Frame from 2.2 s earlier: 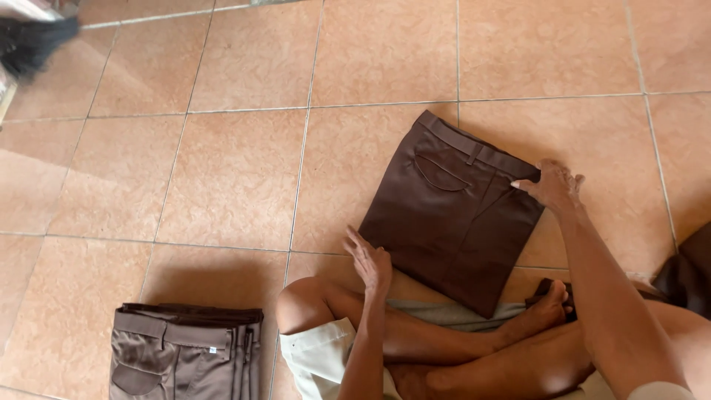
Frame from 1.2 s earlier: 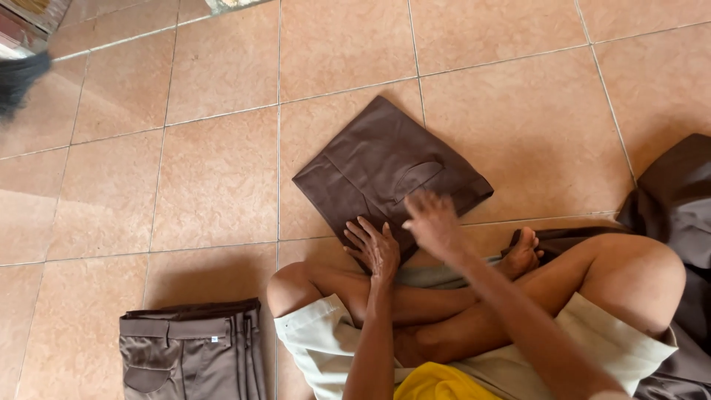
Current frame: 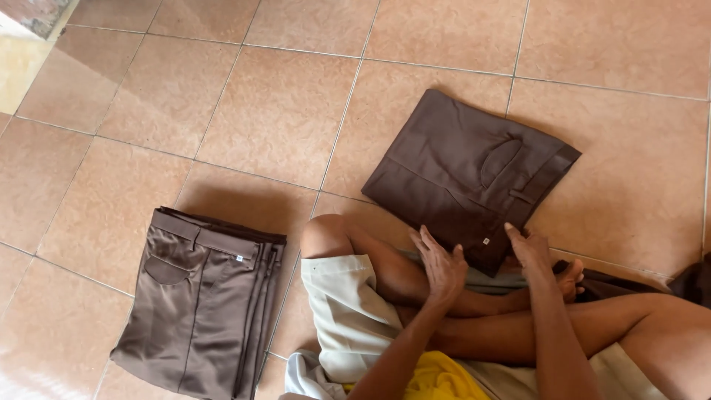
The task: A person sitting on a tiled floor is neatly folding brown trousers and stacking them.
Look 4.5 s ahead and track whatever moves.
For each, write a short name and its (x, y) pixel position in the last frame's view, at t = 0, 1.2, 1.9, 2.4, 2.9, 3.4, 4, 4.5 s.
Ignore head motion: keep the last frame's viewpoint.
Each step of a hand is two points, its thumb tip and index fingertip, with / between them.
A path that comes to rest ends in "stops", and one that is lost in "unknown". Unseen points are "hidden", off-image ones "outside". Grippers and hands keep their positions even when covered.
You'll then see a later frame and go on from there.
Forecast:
brown trousers: (469, 180) (402, 213) (210, 285) (202, 286) hidden hidden hidden hidden
left hand: (458, 247)/(423, 228) (316, 228)/(315, 225) (213, 352)/(218, 363) (249, 275)/(219, 266) (375, 228)/(375, 206) (465, 239)/(459, 221) (498, 254)/(497, 231) (577, 326)/(589, 304)
right hand: (498, 223)/(522, 231) (500, 188)/(500, 180) (265, 242)/(260, 220) (427, 254)/(428, 243) outside outside (610, 238)/(616, 231) outside

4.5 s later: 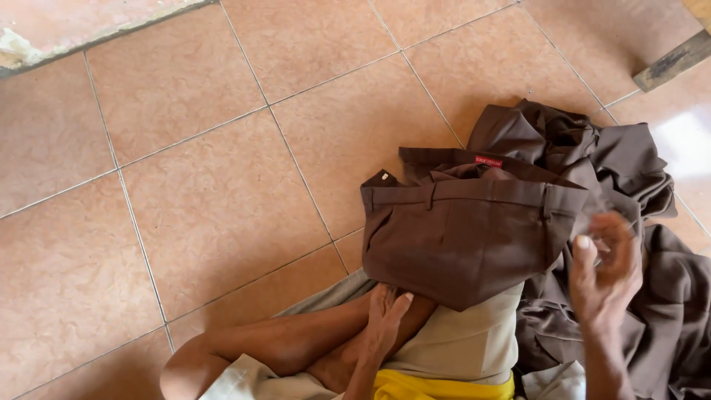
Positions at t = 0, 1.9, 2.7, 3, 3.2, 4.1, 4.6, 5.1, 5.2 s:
brown trousers: (472, 233) (310, 270) (315, 244) (325, 243) (303, 228) (312, 204) (307, 194) stops
left hand: (411, 297)/(409, 272) (258, 245)/(254, 244) (377, 354)/(344, 321) (344, 351)/(347, 342) (233, 333)/(238, 305) (339, 285)/(317, 262) (142, 288)/(145, 277) (269, 267)/(260, 255) (251, 272)/(252, 266)
right hand: (570, 245)/(575, 226) (476, 259)/(512, 220) (359, 290)/(356, 276) (373, 225)/(365, 211) (391, 160)/(385, 155) (408, 173)/(416, 151) (379, 199)/(385, 195) (374, 203)/(379, 201) (389, 181)/(392, 184)

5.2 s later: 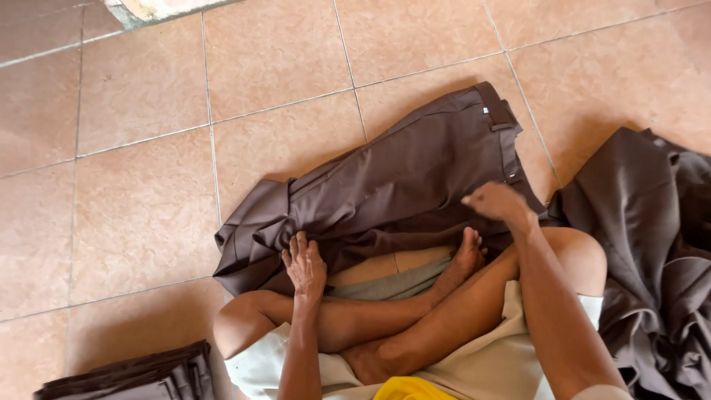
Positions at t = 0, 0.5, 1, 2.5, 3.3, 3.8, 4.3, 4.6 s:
brown trousers: (383, 194) (380, 192) (409, 198) (387, 249) (351, 250) (361, 248) (351, 253) (344, 251)
left hand: (315, 253)/(317, 247) (315, 254)/(298, 235) (366, 267)/(355, 239) (416, 334)/(401, 280) (188, 288)/(200, 294) (429, 287)/(424, 262) (394, 307)/(399, 289) (396, 317)/(398, 289)
right hand: (473, 195)/(474, 198) (482, 153)/(502, 144) (464, 194)/(467, 172) (436, 300)/(436, 277) (457, 266)/(464, 235) (442, 329)/(446, 293) (434, 332)/(426, 306) (428, 320)/(408, 305)

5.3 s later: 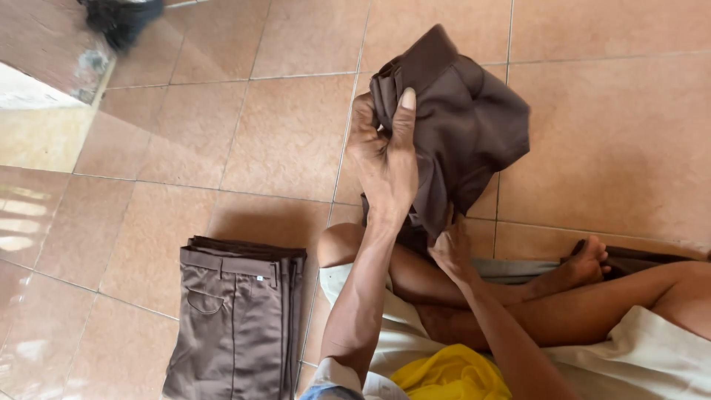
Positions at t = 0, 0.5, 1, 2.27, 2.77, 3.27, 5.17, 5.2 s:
brown trousers: (450, 144) (552, 167) (564, 181) (540, 180) (530, 170) (430, 96) (479, 154) (479, 154)
left hand: (405, 90)/(399, 106) (341, 160)/(335, 167) (349, 184)/(346, 190) (319, 184)/(312, 190) (321, 177)/(319, 180) (221, 126)/(221, 131) (405, 189)/(408, 179) (404, 189)/(408, 178)
right hand: (431, 238)/(452, 204) outside/(710, 151) outside (533, 240)/(527, 233) (593, 211)/(582, 200) (620, 150)/(618, 139) (571, 210)/(576, 194) (572, 222)/(569, 196)

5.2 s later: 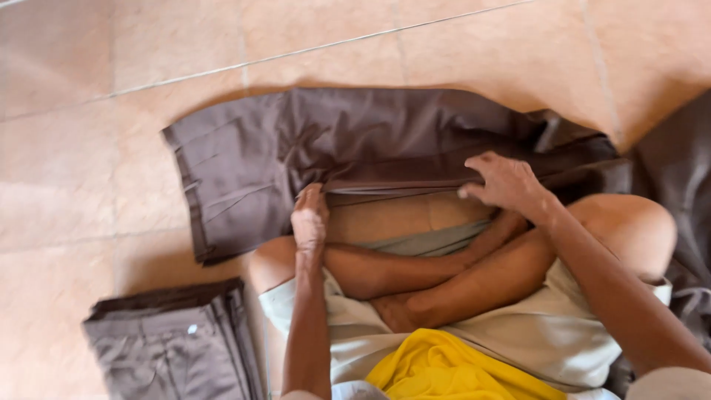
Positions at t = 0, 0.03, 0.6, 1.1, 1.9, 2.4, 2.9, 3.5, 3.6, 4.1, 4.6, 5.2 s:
brown trousers: (383, 144) (384, 144) (358, 148) (360, 80) (351, 162) (339, 159) (336, 159) (339, 164) (340, 163) (339, 163) (346, 159) (346, 159)
left hand: (320, 196)/(321, 185) (319, 196)/(319, 185) (274, 199)/(270, 187) (228, 159)/(223, 148) (307, 224)/(302, 207) (290, 225)/(285, 219) (286, 211)/(285, 203) (318, 210)/(319, 212) (318, 209)/(317, 211) (361, 217)/(370, 197) (385, 207)/(389, 202) (384, 211)/(386, 209)
right hand: (477, 181)/(478, 165) (481, 191)/(472, 167) (519, 153)/(508, 139) outside (485, 181)/(476, 162) (490, 140)/(505, 134) (494, 148)/(503, 149) (508, 141)/(515, 138) (509, 138)/(516, 135) (494, 130)/(502, 120) (514, 137)/(517, 127) (504, 148)/(518, 145)

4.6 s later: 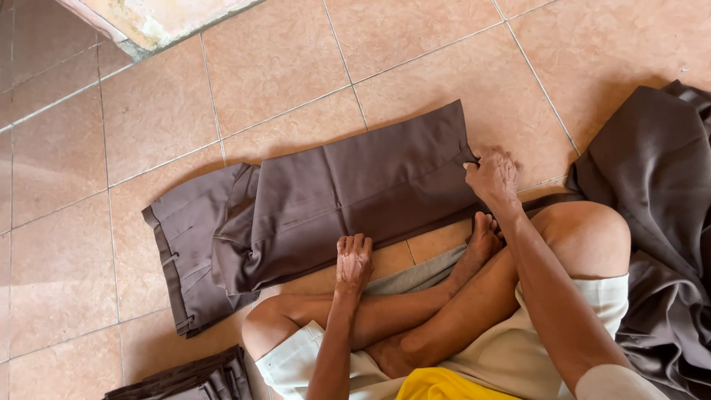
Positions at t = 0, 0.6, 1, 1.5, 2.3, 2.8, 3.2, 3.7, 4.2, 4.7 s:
brown trousers: (320, 209) (321, 209) (319, 213) (321, 214) (317, 208) (319, 214) (333, 205) (334, 204) (339, 203) (340, 202)
left hand: (365, 248)/(369, 243) (364, 253)/(366, 250) (365, 255)/(368, 252) (364, 251)/(369, 251) (363, 248)/(366, 251) (368, 247)/(370, 248) (381, 239)/(383, 236) (386, 243)/(386, 235) (382, 241)/(382, 237) (383, 247)/(384, 242)
right hand: (472, 165)/(473, 155) (468, 175)/(482, 169) (481, 177)/(484, 166) (479, 166)/(487, 164) (477, 132)/(474, 132) (475, 143)/(489, 139) (494, 130)/(503, 129) (495, 147)/(503, 146) (500, 142)/(511, 145) (505, 142)/(514, 143)

